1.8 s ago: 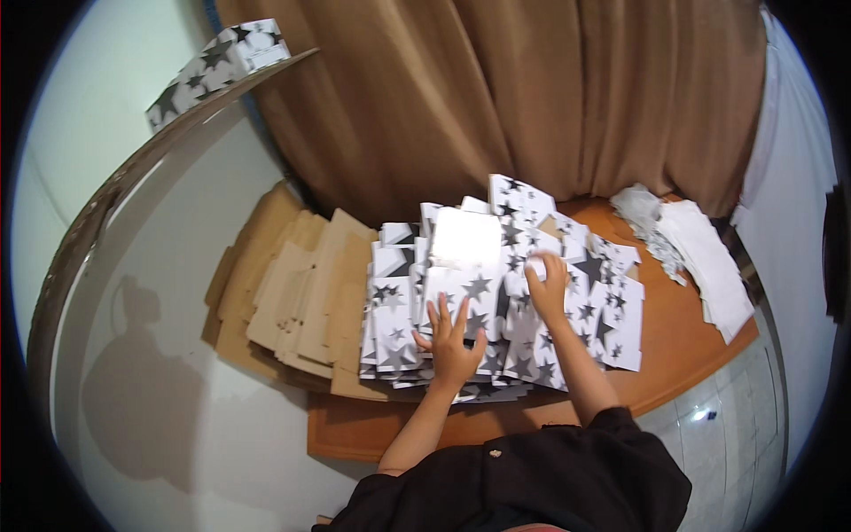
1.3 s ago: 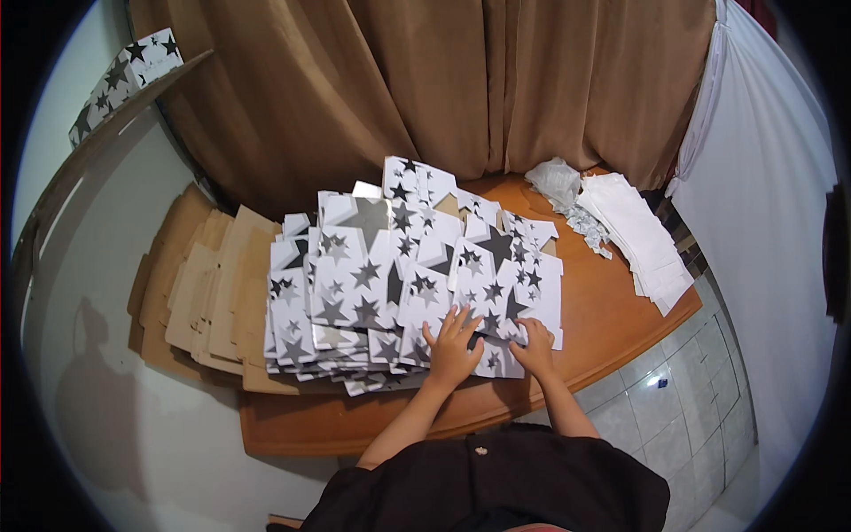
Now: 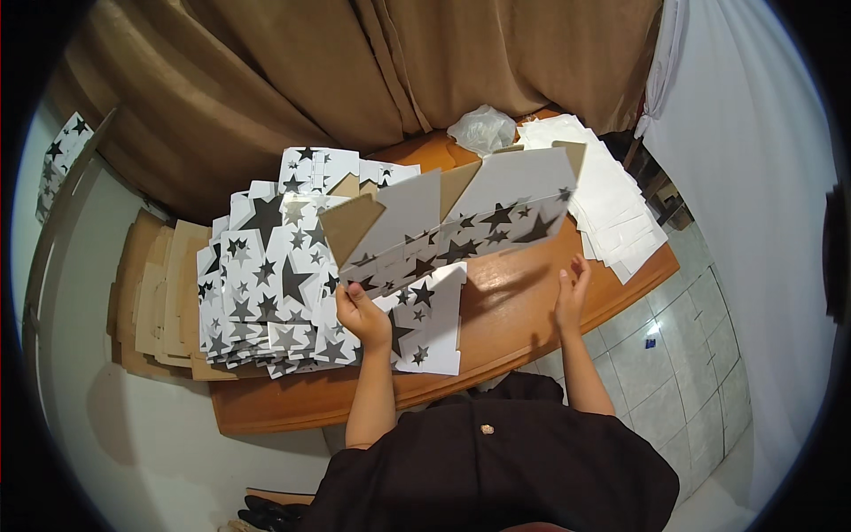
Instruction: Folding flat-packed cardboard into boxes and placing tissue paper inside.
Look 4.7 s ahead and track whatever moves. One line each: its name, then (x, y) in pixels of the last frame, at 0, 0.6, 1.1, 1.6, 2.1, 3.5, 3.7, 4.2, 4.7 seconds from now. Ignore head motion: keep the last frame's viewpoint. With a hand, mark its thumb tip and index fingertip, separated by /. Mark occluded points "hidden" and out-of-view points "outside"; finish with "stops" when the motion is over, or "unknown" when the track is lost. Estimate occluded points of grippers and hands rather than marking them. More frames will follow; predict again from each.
star-patterned cardboard shoe box: (449, 223) (506, 258) (512, 273) (518, 249) (502, 248) (516, 285) (526, 276) (528, 269) (525, 267)
left hand: (352, 285)/(363, 287) (414, 273)/(441, 259) (392, 270)/(406, 247) (439, 282)/(439, 278) (410, 263)/(416, 265) (432, 282)/(435, 287) (433, 281)/(432, 286) (488, 275)/(474, 249) (441, 272)/(443, 246)
right hand: (565, 271)/(574, 256) (593, 243)/(573, 226) (577, 262)/(569, 263) (592, 243)/(583, 249) (564, 242)/(565, 239) (573, 264)/(564, 270) (591, 237)/(576, 237) (582, 279)/(577, 235) (592, 273)/(573, 229)

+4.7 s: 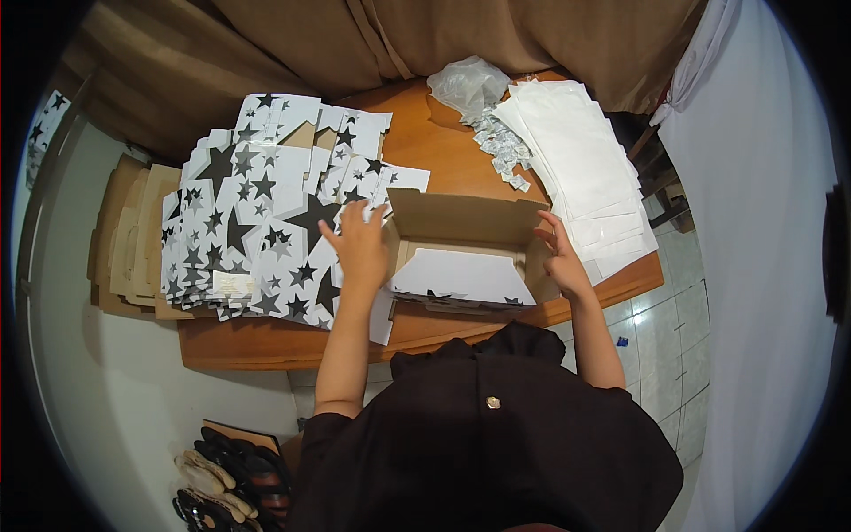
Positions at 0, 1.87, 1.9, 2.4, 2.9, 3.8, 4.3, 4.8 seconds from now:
star-patterned cardboard shoe box: (463, 253) (466, 274) (466, 273) (460, 268) (461, 262) (462, 260) (474, 247) (505, 195)
left hand: (377, 238)/(381, 211) (435, 294)/(444, 258) (435, 294)/(443, 260) (410, 265)/(416, 236) (410, 265)/(381, 231) (417, 275)/(376, 245) (378, 265)/(391, 258) (402, 268)/(373, 224)
right hand: (551, 271)/(541, 215) (556, 255)/(555, 228) (554, 252)/(552, 227) (511, 277)/(517, 229) (517, 307)/(514, 293) (497, 293)/(498, 274) (470, 298)/(469, 259) (545, 221)/(575, 199)

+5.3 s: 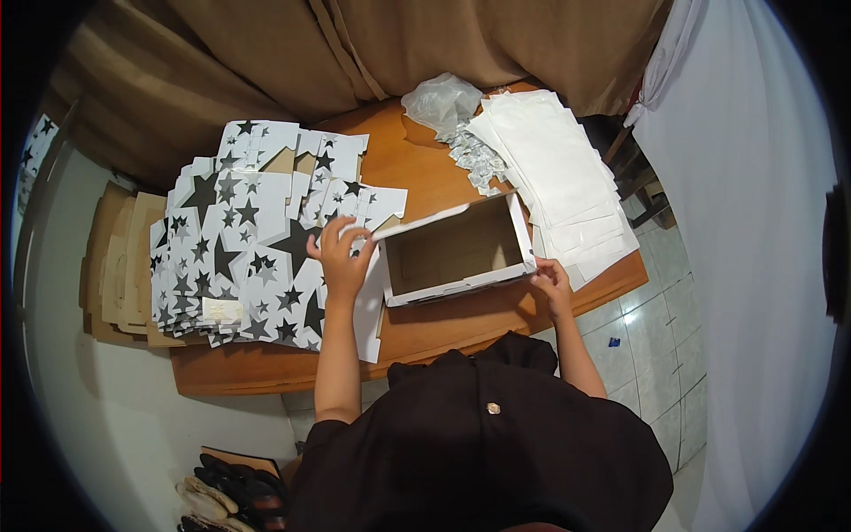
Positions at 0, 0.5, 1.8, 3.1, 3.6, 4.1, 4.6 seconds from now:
star-patterned cardboard shoe box: (455, 249) (460, 237) (455, 231) (528, 228) (528, 228) (528, 228) (469, 214)
white tissue paper sheet: (553, 170) (553, 170) (585, 152) (652, 158) (536, 146) (503, 210) (497, 205)
left hand: (372, 239)/(365, 232) (385, 208)/(375, 185) (418, 280)/(408, 255) (554, 112)/(548, 110) (384, 137)/(384, 143) (402, 191)/(392, 187) (484, 267)/(495, 250)
right hand: (529, 279)/(537, 264) (520, 277)/(528, 253) (548, 241)/(550, 226) (649, 197)/(669, 181) (551, 217)/(544, 218) (520, 259)/(526, 260) (528, 254)/(526, 244)

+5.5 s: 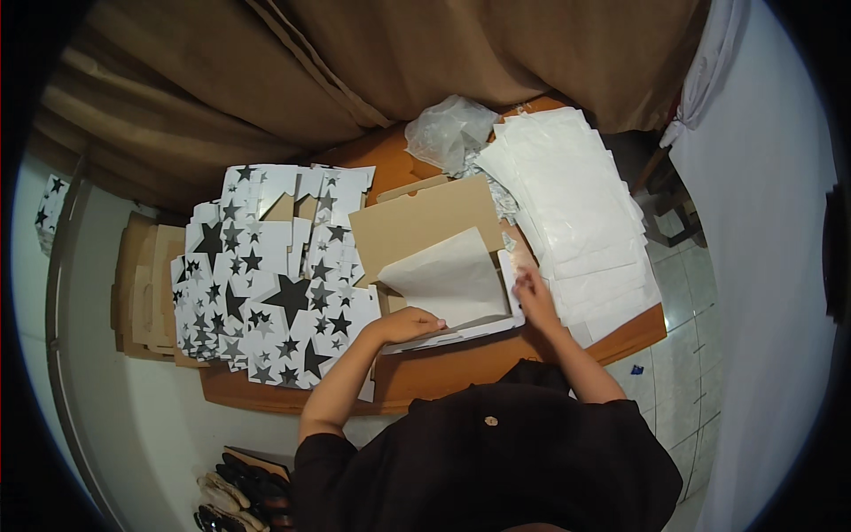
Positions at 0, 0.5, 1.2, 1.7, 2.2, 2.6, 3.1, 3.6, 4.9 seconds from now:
star-patterned cardboard shoe box: (436, 266) (432, 265) (417, 275) (409, 279) (415, 281) (414, 288) (410, 292) (413, 288) (399, 310)
white tissue paper sheet: (445, 286) (444, 281) (450, 281) (452, 289) (452, 299) (452, 307) (443, 307) (449, 306) (430, 315)
small silica gel packet: hidden (513, 225) (481, 332) (476, 334) (475, 329) (478, 352) (480, 352) (472, 341) (438, 320)
left hand: (443, 329)/(441, 329) (423, 326)/(424, 322) (477, 289)/(486, 286) (478, 294)/(482, 277) (446, 344)/(448, 338) (439, 355)/(437, 346) (427, 323)/(428, 323) (419, 297)/(418, 283) (386, 331)/(369, 305)
right hand: (516, 289)/(517, 272) (509, 247)/(506, 240) (488, 331)/(487, 331) (479, 333)/(482, 334) (481, 330)/(479, 328) (485, 349)/(483, 348) (488, 354)/(483, 352) (482, 344)/(479, 340) (504, 283)/(512, 253)

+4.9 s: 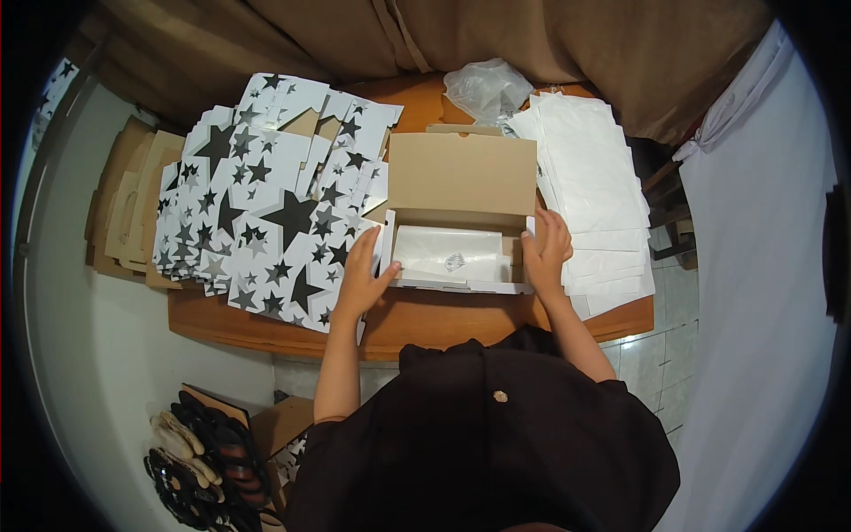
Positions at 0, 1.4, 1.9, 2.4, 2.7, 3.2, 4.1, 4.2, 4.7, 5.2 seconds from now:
star-patterned cardboard shoe box: (460, 219) (455, 247) (464, 239) (466, 237) (466, 238) (471, 234) (469, 233) (468, 231) (465, 229) (485, 261)
left hand: (397, 265)/(384, 234) (448, 304)/(451, 303) (433, 277)/(424, 260) (433, 276)/(430, 260) (432, 280)/(431, 263) (442, 283)/(454, 271) (455, 281)/(462, 272) (456, 276)/(461, 267) (457, 273)/(459, 264) (428, 275)/(427, 253)
right hand: (524, 238)/(539, 211) (499, 281)/(520, 255) (497, 280)/(504, 266) (499, 278)/(503, 268) (504, 279)/(504, 267) (484, 285)/(482, 275) (482, 279)/(480, 268) (483, 272)/(485, 261) (495, 253)/(500, 226) (537, 268)/(555, 243)

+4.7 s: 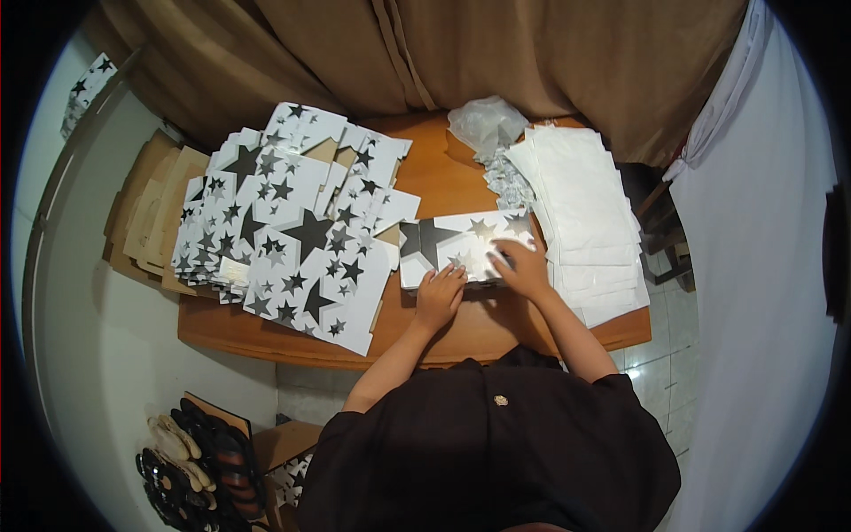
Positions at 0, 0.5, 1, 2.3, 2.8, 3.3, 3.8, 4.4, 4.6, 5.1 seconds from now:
star-patterned cardboard shoe box: (467, 247) (486, 278) (463, 289) (114, 242) hidden hidden hidden hidden hidden hidden
left hand: (459, 289)/(461, 280) (433, 290)/(431, 270) (438, 325)/(417, 295) (179, 307)/(135, 293) (85, 159)/(67, 150) (101, 153)/(83, 145) (109, 153)/(93, 145) (106, 153)/(92, 146) (106, 156)/(94, 147) (106, 166)/(93, 154)
right hand: (494, 269)/(498, 244) (534, 283)/(551, 262) (501, 325)/(515, 309) (186, 311)/(156, 281) (83, 92)/(106, 22) unknown

